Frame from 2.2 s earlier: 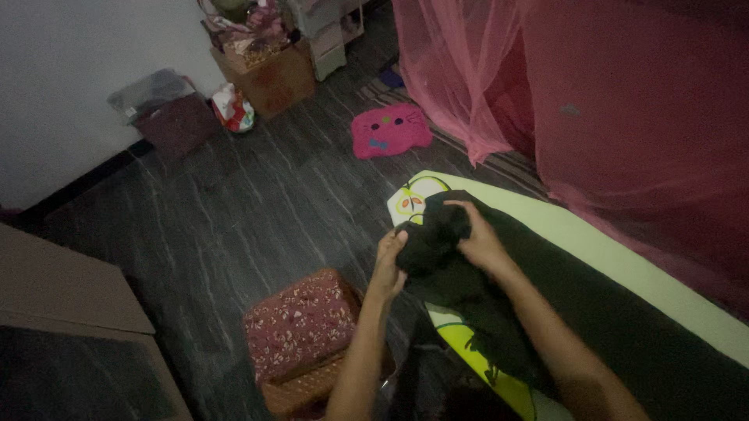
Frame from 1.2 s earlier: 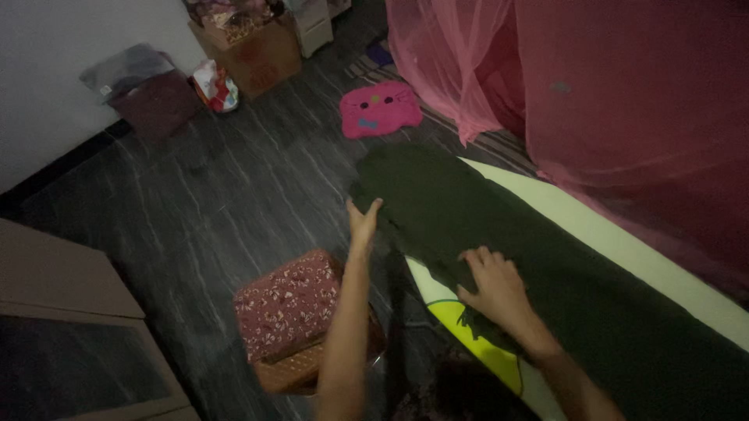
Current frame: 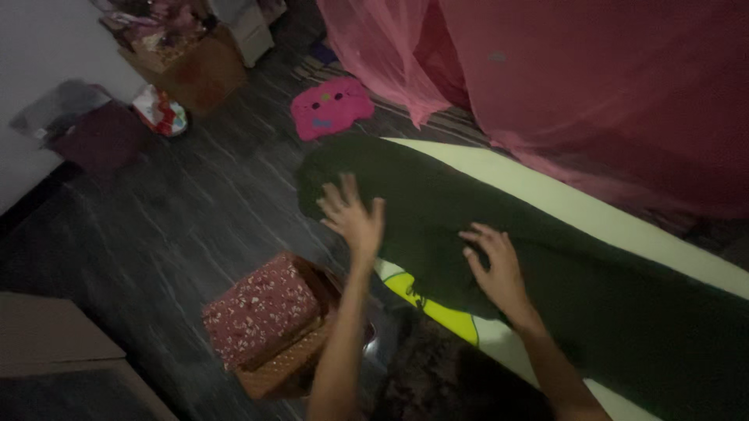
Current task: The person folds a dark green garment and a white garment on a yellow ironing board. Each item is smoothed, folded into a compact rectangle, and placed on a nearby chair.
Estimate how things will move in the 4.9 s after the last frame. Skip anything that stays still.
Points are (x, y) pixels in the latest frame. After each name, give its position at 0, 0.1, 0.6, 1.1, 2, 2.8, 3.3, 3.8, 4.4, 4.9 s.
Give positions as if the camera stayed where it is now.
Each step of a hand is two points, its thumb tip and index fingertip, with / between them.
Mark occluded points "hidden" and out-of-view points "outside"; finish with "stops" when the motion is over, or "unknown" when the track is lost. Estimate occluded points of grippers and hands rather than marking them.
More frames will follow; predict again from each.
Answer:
dark green drawstring pants: (532, 271) (544, 276) (569, 300) (524, 280) (525, 283) (600, 313) (565, 313) (558, 299) (516, 289) (496, 282)
left hand: (382, 197)/(345, 176) (437, 231)/(420, 204) (434, 245)/(440, 227) (643, 397)/(660, 353) (558, 226)/(558, 209) outside/(720, 391) (711, 350)/(717, 342) (553, 271)/(535, 238) (414, 207)/(403, 196) (607, 296)/(611, 264)
right hand: (468, 248)/(467, 233) (495, 243)/(498, 227) (513, 332)/(523, 330) (725, 389)/outside outside outside outside (577, 327)/(567, 296) (576, 332)/(599, 301) (598, 362)/(635, 345)

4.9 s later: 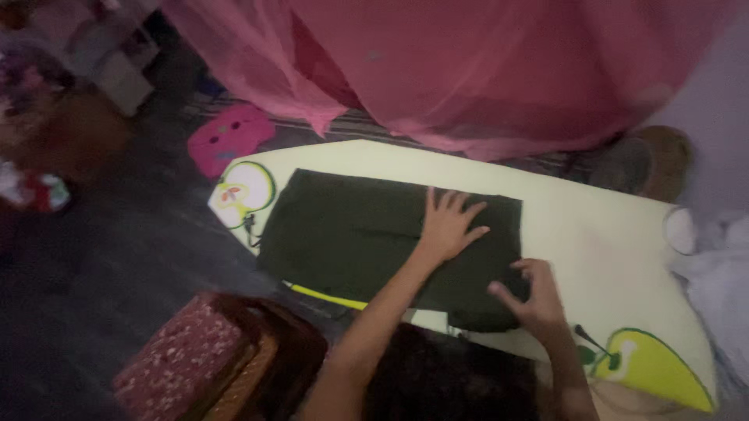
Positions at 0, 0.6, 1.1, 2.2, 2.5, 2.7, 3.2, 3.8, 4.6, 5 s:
dark green drawstring pants: (396, 248) (402, 230) (411, 239) (415, 238) (412, 240) (407, 236) (410, 243) (394, 237) (399, 238) (412, 223)
left hand: (484, 229)/(480, 201) (529, 170)/(528, 160) (467, 249)/(452, 213) (283, 231)/(272, 229) (387, 233)/(375, 199) (376, 211)/(351, 177) (373, 235)/(373, 210) (526, 192)/(512, 182) (473, 280)/(471, 237) (338, 264)/(347, 232)
right hand: (491, 287)/(515, 262) (536, 303)/(541, 296) (531, 207)/(542, 202) (469, 233)/(487, 201) (418, 240)/(432, 202) (418, 228)/(438, 189) (534, 235)/(540, 240) (514, 264)/(534, 252) (510, 270)/(527, 246) (539, 228)/(535, 207)

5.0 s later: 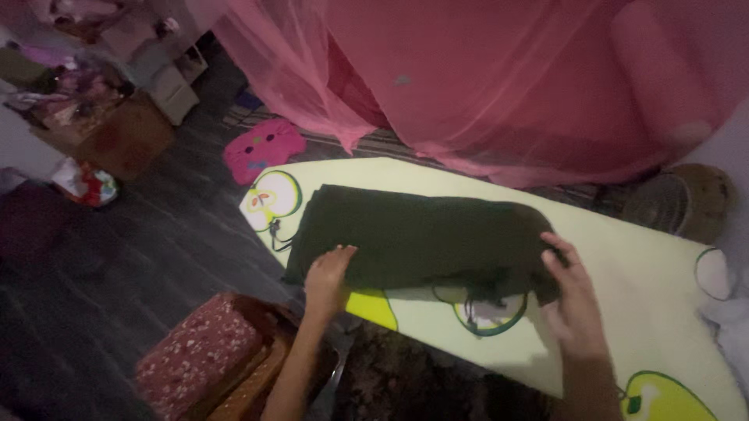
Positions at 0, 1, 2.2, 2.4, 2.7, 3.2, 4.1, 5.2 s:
dark green drawstring pants: (421, 243) (452, 266) (374, 243) (370, 240) (365, 242) (371, 228) (267, 237) (127, 327)
left hand: (347, 277)/(358, 246) (409, 254)/(407, 221) (330, 245)/(314, 216) (383, 272)/(361, 230) (352, 268)/(322, 248) (338, 212)/(303, 200) (253, 260)/(255, 253) (179, 326)/(149, 317)
right hand: (547, 257)/(544, 236) (551, 283)/(582, 274) (397, 225)/(400, 200) (400, 226)/(413, 195) (420, 230)/(445, 203) (423, 258)/(435, 269) (334, 221)/(348, 208) (232, 309)/(219, 281)

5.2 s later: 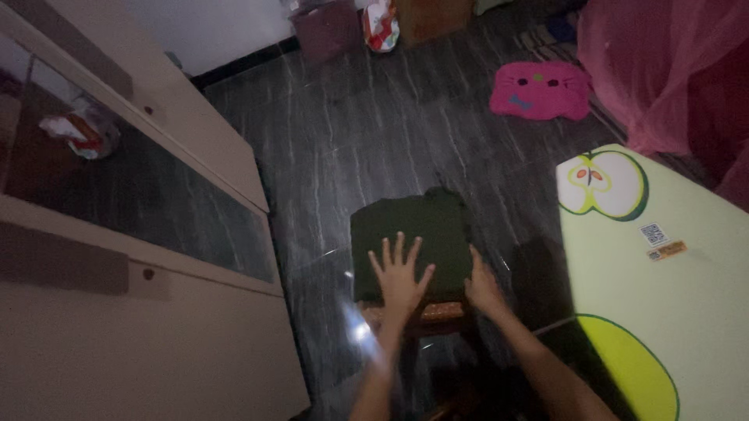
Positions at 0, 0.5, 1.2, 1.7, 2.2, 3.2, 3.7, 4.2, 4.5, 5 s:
dark green drawstring pants: (412, 243) (410, 247) (437, 279) (650, 360) stops
left hand: (431, 265)/(416, 237) (446, 281)/(436, 248) (498, 297)/(487, 266) outside outside outside outside outside outside outside
right hand: (468, 281)/(474, 246) (458, 291)/(467, 260) (493, 296)/(499, 271) outside outside outside outside outside outside outside

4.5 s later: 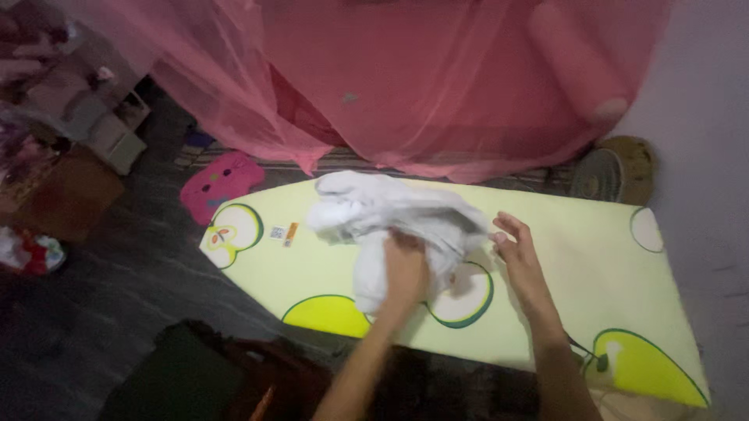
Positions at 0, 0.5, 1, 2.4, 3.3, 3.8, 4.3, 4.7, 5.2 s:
white garment: (396, 232) (427, 236) (420, 253) (444, 262) (434, 271) (450, 276) (440, 282) (430, 223) (440, 255)
left hand: (422, 255)/(420, 231) (402, 271)/(370, 237) (396, 257)/(394, 238) (468, 290)/(427, 240) (373, 221)/(365, 191) (437, 273)/(420, 230) (392, 210)/(424, 210) (372, 183)/(398, 155) (440, 234)/(434, 212)
right hand: (500, 233)/(500, 214) (558, 227)/(564, 211) (438, 286)/(450, 234) (505, 259)/(495, 226) (489, 256)/(491, 219) (493, 245)/(482, 224) (470, 264)/(476, 241) (496, 189)/(474, 179) (471, 230)/(480, 199)

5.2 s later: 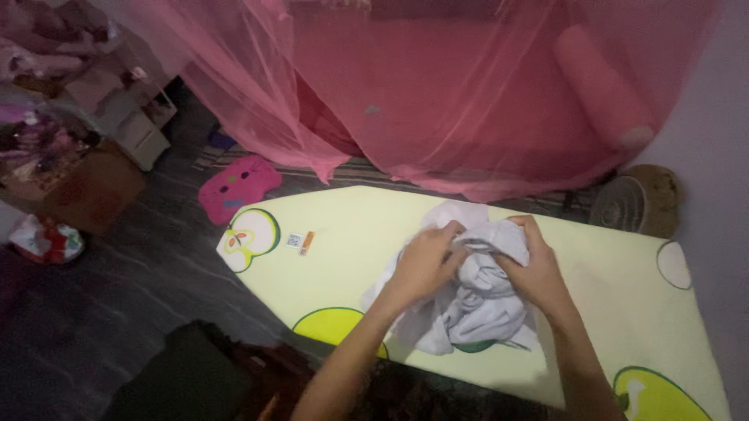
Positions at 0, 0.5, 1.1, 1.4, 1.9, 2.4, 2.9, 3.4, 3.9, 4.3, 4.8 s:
white garment: (466, 281) (475, 286) (480, 288) (473, 298) (454, 274) (464, 275) (474, 288) (467, 293) (471, 285) (471, 289) (485, 311)
left hand: (464, 257)/(458, 234) (476, 281)/(478, 248) (469, 307)/(470, 271) (448, 251)/(460, 241) (452, 213)/(455, 189) (424, 239)/(426, 203) (463, 236)/(474, 232) (473, 227)/(457, 221) (501, 259)/(472, 178) (464, 247)/(458, 218) (488, 298)/(479, 271)
right hand: (496, 255)/(506, 224) (525, 264)/(513, 243) (520, 267)/(513, 236) (493, 286)/(489, 244) (492, 254)/(489, 224) (509, 255)/(487, 245) (541, 262)/(550, 256) (529, 263)/(508, 250) (518, 246)/(520, 221) (522, 280)/(517, 258) (543, 262)/(513, 258)

